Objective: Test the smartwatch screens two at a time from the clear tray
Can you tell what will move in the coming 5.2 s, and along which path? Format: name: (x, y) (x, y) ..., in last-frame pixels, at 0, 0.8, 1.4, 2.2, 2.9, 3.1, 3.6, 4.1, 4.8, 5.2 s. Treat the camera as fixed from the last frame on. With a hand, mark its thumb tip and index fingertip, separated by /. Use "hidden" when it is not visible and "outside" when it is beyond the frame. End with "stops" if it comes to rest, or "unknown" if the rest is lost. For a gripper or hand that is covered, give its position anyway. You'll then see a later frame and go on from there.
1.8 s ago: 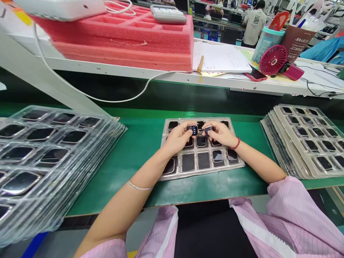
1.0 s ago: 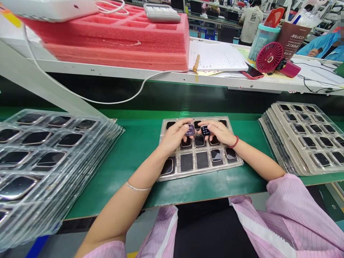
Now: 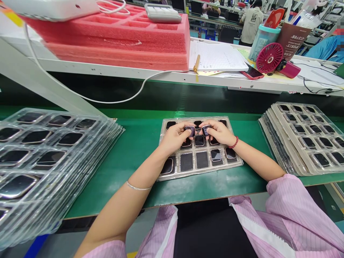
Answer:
left hand: (194, 131)/(195, 126) (194, 131)/(195, 127) (193, 132)/(193, 123) (193, 133)/(192, 122) (190, 136)/(194, 122) (190, 136)/(193, 122) (188, 138)/(194, 122) (194, 135)/(194, 121) (195, 133)/(193, 123) (191, 128)/(192, 129)

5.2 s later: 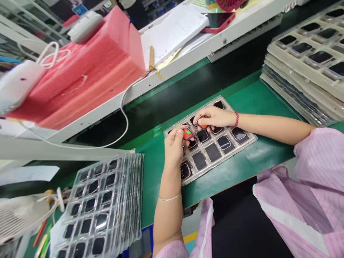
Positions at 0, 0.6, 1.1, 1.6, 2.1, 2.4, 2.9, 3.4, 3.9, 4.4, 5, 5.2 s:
square smartwatch: (187, 133) (187, 130) (185, 133) (184, 135) (185, 133) (185, 132) (185, 130) (184, 131) (183, 132) (184, 131) (173, 125) (170, 125)
square smartwatch: (202, 123) (202, 121) (202, 122) (204, 126) (201, 122) (200, 122) (201, 122) (201, 122) (200, 123) (199, 124) (198, 111) (201, 105)
left hand: (184, 127)/(188, 127) (193, 132)/(187, 120) (190, 131)/(188, 126) (190, 132)/(188, 130) (194, 134)/(187, 126) (190, 131)/(186, 123) (190, 137)/(186, 123) (190, 136)/(186, 123) (190, 133)/(185, 125) (192, 134)/(185, 124) (168, 123)/(181, 121) (161, 124)/(181, 121)
right hand: (198, 122)/(195, 125) (201, 127)/(194, 124) (202, 128)/(195, 126) (199, 122)/(197, 126) (204, 126)/(193, 123) (205, 127)/(192, 125) (204, 127)/(193, 125) (205, 127)/(192, 124) (204, 128)/(190, 126) (205, 128)/(188, 124) (198, 109)/(192, 116) (204, 97)/(194, 115)

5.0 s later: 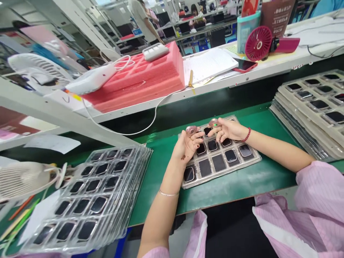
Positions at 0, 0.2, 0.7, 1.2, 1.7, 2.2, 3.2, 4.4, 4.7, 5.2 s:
square smartwatch: (192, 130) (188, 130) (201, 135) (196, 137) (200, 138) (199, 136) (199, 136) (202, 164) stops
square smartwatch: (214, 124) (218, 120) (216, 130) (211, 132) (211, 135) (211, 134) (213, 133) (216, 160) stops
square smartwatch: (231, 156) (231, 156) (231, 156) (231, 156) (231, 156) (231, 156) (231, 156) (216, 132) (207, 132) (204, 132)
square smartwatch: (245, 150) (245, 150) (245, 150) (245, 150) (245, 150) (245, 150) (245, 150) (241, 145) (221, 126) (216, 127)
left hand: (189, 128)/(199, 129) (182, 128)/(199, 129) (206, 139)/(203, 127) (204, 137)/(201, 125) (207, 141)/(204, 130) (208, 141)/(204, 130) (204, 138)/(203, 132) (221, 135)/(219, 130) (211, 127)/(209, 128) (209, 134)/(206, 126)
right hand: (215, 122)/(209, 127) (221, 114)/(211, 127) (214, 137)/(209, 128) (212, 136)/(207, 129) (210, 141)/(206, 134) (210, 142)/(206, 135) (214, 136)/(208, 132) (236, 149)/(239, 144) (215, 122)/(217, 124) (213, 130)/(208, 124)

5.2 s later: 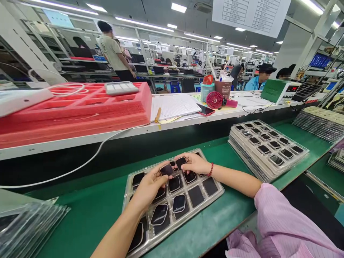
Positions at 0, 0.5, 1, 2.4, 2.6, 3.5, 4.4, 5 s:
left hand: (172, 172)/(170, 162) (172, 172)/(169, 161) (168, 179)/(170, 165) (170, 174)/(171, 166) (169, 170)/(172, 168) (172, 175)/(171, 170) (172, 173)/(172, 171) (167, 176)/(170, 169)
right hand: (177, 167)/(173, 160) (180, 173)/(173, 165) (184, 171)/(175, 163) (180, 166)/(175, 162) (180, 163)/(178, 164) (181, 171)/(176, 166) (178, 170)/(175, 171) (181, 174)/(176, 170)

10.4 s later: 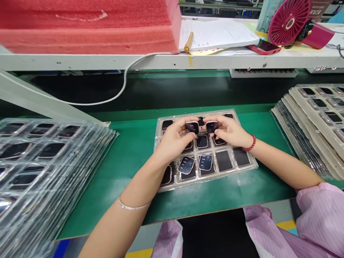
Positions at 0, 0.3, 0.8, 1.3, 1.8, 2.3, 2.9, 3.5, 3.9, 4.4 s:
left hand: (197, 134)/(199, 121) (194, 139)/(200, 120) (199, 134)/(200, 120) (199, 135)/(200, 120) (202, 133)/(200, 123) (199, 124)/(201, 124) (201, 135)/(202, 122) (203, 129)/(200, 128) (202, 135)/(201, 126) (200, 136)/(200, 123)
right hand: (214, 133)/(202, 123) (214, 132)/(202, 121) (213, 132)/(202, 122) (214, 133)/(202, 125) (214, 134)/(201, 125) (210, 130)/(207, 130) (213, 134)/(205, 129) (211, 134)/(205, 134) (214, 131)/(202, 127) (214, 135)/(204, 128)

